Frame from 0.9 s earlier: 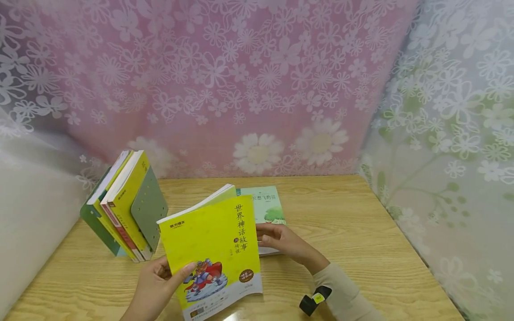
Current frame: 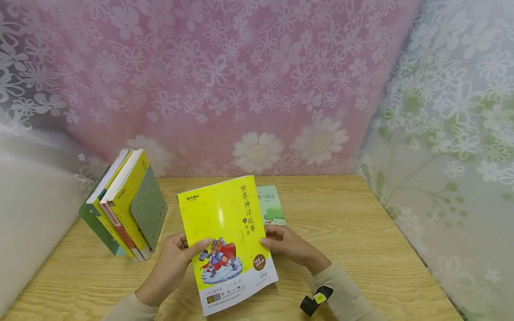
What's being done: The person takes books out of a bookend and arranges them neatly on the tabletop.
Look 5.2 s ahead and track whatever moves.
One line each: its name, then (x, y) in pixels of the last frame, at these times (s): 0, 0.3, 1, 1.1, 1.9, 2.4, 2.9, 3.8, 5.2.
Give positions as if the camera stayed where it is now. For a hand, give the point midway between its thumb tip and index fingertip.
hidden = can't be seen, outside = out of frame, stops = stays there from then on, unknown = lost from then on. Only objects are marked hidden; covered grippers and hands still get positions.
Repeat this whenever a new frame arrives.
yellow book with red-caped warrior cover: (228, 243) (231, 240) (232, 236) (234, 235) (253, 214) (258, 213) (259, 216) stops
left hand: (216, 234) (218, 229) (214, 225) (213, 225) (181, 225) (161, 230) (136, 229) (105, 227) (117, 222)
right hand: (261, 236) (262, 235) (265, 230) (266, 229) (280, 218) (284, 216) (284, 217) (282, 219) (288, 227)

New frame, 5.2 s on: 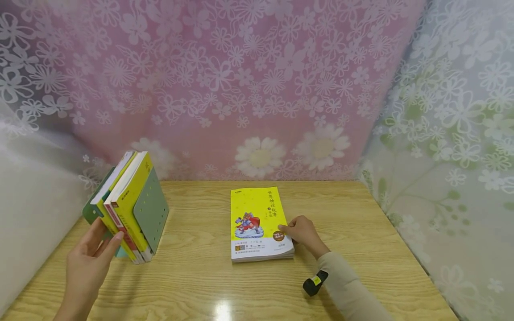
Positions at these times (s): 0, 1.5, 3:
yellow book with horse riders cover: (108, 200) (109, 202) (110, 229)
left hand: (120, 223) (126, 219) (120, 238)
right hand: (289, 231) (292, 227) (282, 222)

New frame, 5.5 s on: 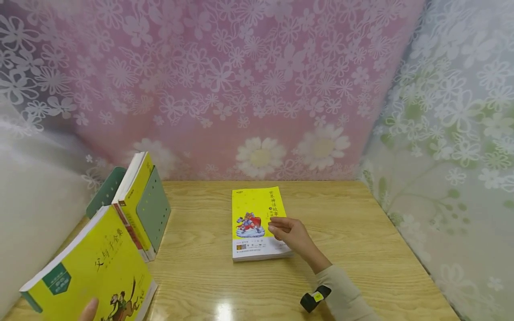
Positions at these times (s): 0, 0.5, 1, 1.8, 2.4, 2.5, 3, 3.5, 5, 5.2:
yellow book with horse riders cover: hidden hidden hidden (209, 259) (223, 254) (227, 254) (231, 254) (233, 253) (257, 220) (260, 217)
right hand: (274, 222) (274, 224) (269, 229) (251, 241) (257, 250) (259, 251) (262, 250) (264, 249) (279, 221) (281, 218)

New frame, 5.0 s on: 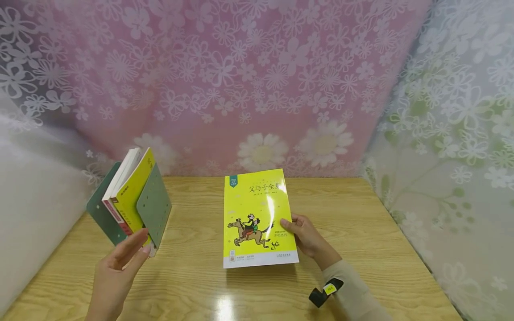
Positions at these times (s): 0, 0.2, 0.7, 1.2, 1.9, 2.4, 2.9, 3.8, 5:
left hand: (154, 236) (138, 235) (124, 233) (127, 227) (132, 222) (134, 220) (136, 217) (134, 217) (140, 220)
right hand: (281, 219) (283, 215) (284, 215) (284, 214) (284, 215) (285, 215) (284, 217) (291, 223) (300, 209)

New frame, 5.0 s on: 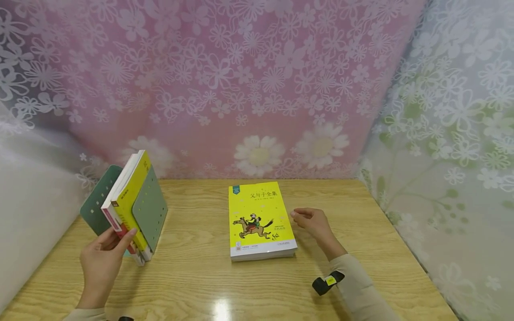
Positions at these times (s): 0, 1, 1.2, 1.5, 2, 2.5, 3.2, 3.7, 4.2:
white and pink JINGDIAN book: (121, 213) (118, 221) (118, 226) (119, 236) (124, 262) (120, 274) (151, 270) (173, 267) (196, 253)
left hand: (136, 224) (133, 232) (133, 236) (132, 249) (125, 268) (115, 277) unknown
right hand: (298, 211) (295, 209) (294, 209) (293, 210) (290, 210) (284, 209) (275, 213) (271, 217) (263, 225)

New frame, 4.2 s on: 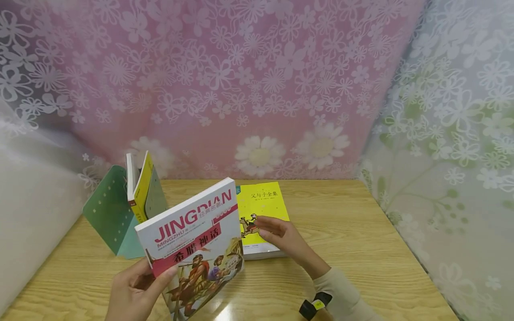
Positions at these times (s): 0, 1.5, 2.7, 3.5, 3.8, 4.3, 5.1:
white and pink JINGDIAN book: (197, 251) (225, 240) (259, 206) (262, 216) stops
left hand: (182, 254) (207, 239) (161, 223) (142, 220) (139, 219) (137, 216) (149, 216)
right hand: (264, 225) (260, 245) (286, 218) (291, 224) stops

